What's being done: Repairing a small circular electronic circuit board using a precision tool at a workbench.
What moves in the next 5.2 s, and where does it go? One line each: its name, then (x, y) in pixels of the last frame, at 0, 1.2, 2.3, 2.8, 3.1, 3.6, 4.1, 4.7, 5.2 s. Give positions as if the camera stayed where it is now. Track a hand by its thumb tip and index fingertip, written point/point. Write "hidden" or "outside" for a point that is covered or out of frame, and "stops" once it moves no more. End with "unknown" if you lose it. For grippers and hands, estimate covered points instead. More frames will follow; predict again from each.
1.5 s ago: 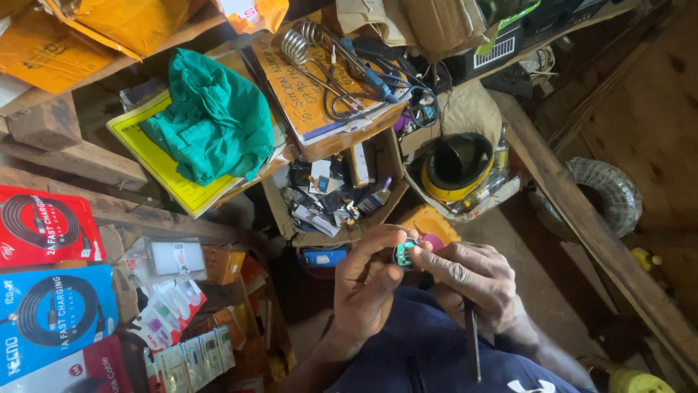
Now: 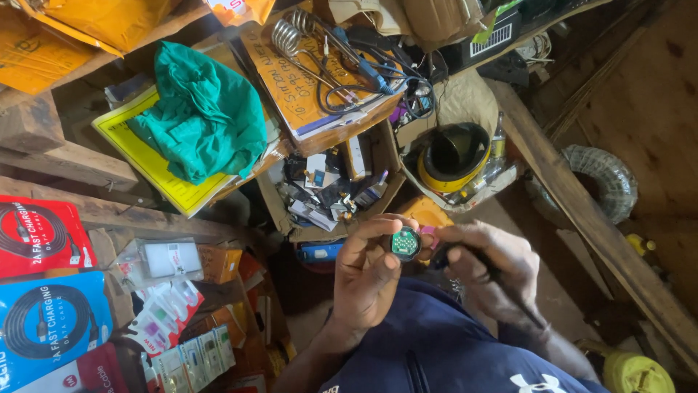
round housing with green circuit board: (405, 243) (412, 259) (418, 268) (416, 267) (419, 265) (423, 259) (444, 263) (550, 262) (639, 238)
metal tweezers: (507, 290) (496, 326) (477, 327) (467, 313) (467, 313) (477, 314) (560, 296) (592, 344) outside
small black round cap: (440, 258) hidden hidden hidden hidden hidden (484, 274) hidden hidden
left hand: (392, 259)/(398, 229) (402, 275)/(406, 248) (411, 285)/(412, 255) (416, 282)/(413, 251) (415, 280)/(416, 250) (414, 275)/(418, 244) (432, 276)/(438, 247) (506, 259)/(518, 236) (567, 217)/(587, 199)
right hand: (454, 254)/(439, 236) (442, 284)/(440, 272) (429, 289)/(423, 257) (424, 282)/(424, 254) (426, 279)/(425, 252) (434, 280)/(432, 253) (495, 277)/(475, 258) (588, 302)/(578, 277) outside

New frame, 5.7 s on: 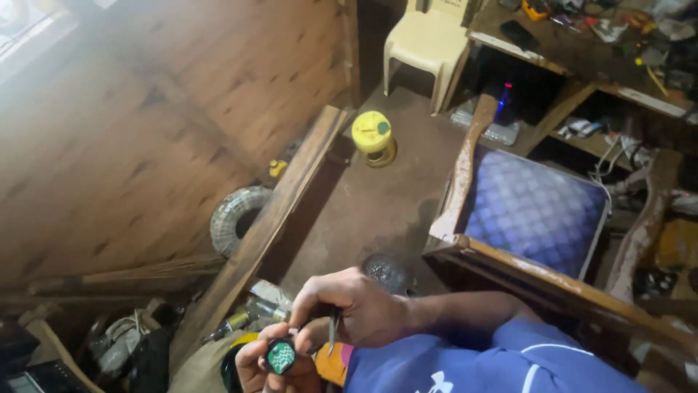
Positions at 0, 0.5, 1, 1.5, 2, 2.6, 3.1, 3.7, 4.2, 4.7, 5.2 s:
round housing with green circuit board: (280, 356) outside outside outside (501, 375) (549, 314) (537, 320) (516, 327) (475, 353) (455, 376) (457, 382)
metal tweezers: (333, 325) (409, 392) outside outside (586, 271) (629, 237) (611, 233) (590, 243) (571, 310) (548, 367) (555, 392)
small black round cap: hidden outside outside outside (546, 326) (573, 278) (558, 278) (534, 287) (493, 340) (464, 365) (471, 378)
left hand: (272, 377)/(261, 349) outside outside outside outside/(481, 362) (550, 336)/(517, 291) (535, 342)/(515, 307) (513, 350)/(496, 313) (475, 380)/(455, 336) outside/(432, 369) outside/(434, 372)
right hand: (299, 345)/(298, 322) outside/(363, 385) outside outside (587, 322)/(549, 315) (619, 283)/(580, 278) (597, 279)/(562, 274) (573, 288)/(538, 285) (534, 361)/(500, 327) outside/(472, 355) outside/(477, 369)

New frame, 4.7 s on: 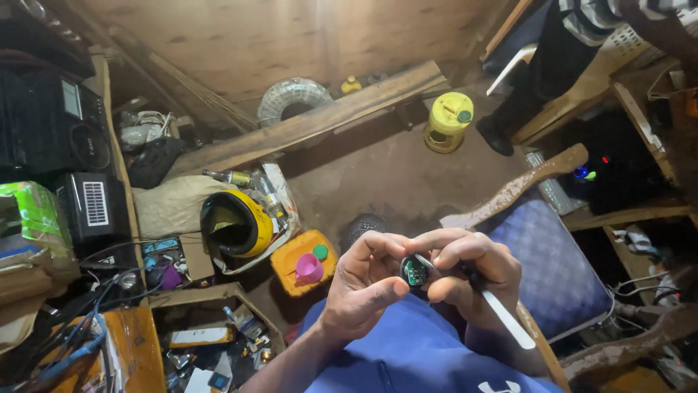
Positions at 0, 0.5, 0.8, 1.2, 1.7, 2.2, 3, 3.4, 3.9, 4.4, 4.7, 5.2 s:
round housing with green circuit board: (414, 271) (412, 275) (413, 270) (411, 266) (410, 269) (413, 273) (408, 257) (411, 247) (399, 234) (386, 235) (382, 241) (383, 241)
metal tweezers: (496, 305) (488, 321) (470, 319) (464, 315) (473, 324) (490, 322) (462, 320) (436, 310) (420, 291) (412, 289) (411, 289) (401, 290)
small black round cap: (429, 265) (428, 275) (423, 270) (421, 267) (417, 269) (421, 272) (447, 281) hidden hidden hidden (419, 261) hidden
left hand: (403, 286)/(399, 257) (401, 290)/(399, 260) (405, 286)/(401, 255) (407, 282)/(400, 253) (408, 281)/(399, 256) (407, 289)/(400, 260) (396, 273)/(399, 240) (390, 260)/(400, 231) (380, 239)/(385, 219) (371, 240)/(372, 223) (366, 241)/(365, 227) (367, 245)/(370, 229)
right hand: (434, 296)/(440, 266) (425, 310)/(436, 274) (418, 307)/(433, 271) (414, 301)/(429, 268) (417, 297)/(424, 274) (424, 296)/(429, 272) (423, 291)/(421, 257) (416, 281)/(421, 251) (407, 261)/(415, 240) (401, 263)/(411, 231) (396, 267)/(410, 234) (393, 272)/(405, 240)

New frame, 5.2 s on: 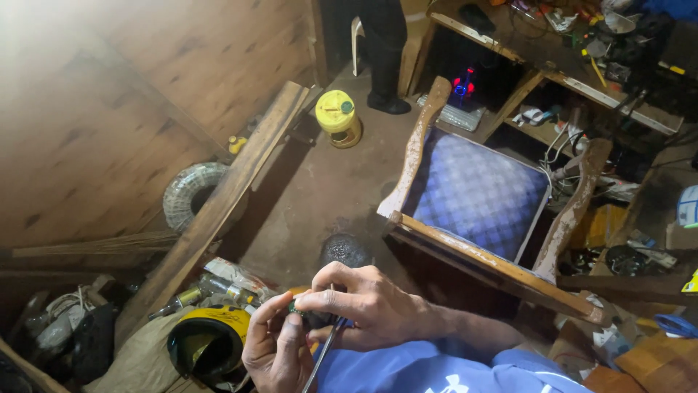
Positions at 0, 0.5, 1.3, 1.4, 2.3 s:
round housing with green circuit board: (296, 308) (314, 309) (319, 305) (320, 303) (317, 297)
metal tweezers: (324, 351) (340, 352) (371, 310) (379, 311) (347, 338)
left hand: (292, 314)/(287, 296) (313, 315)/(305, 293) (316, 311)/(311, 289) (316, 311)/(312, 289) (315, 310)/(309, 284)
right hand: (309, 339)/(301, 304) (323, 335)/(310, 298) (334, 305)/(326, 284) (336, 300)/(333, 282) (326, 305)/(321, 293)

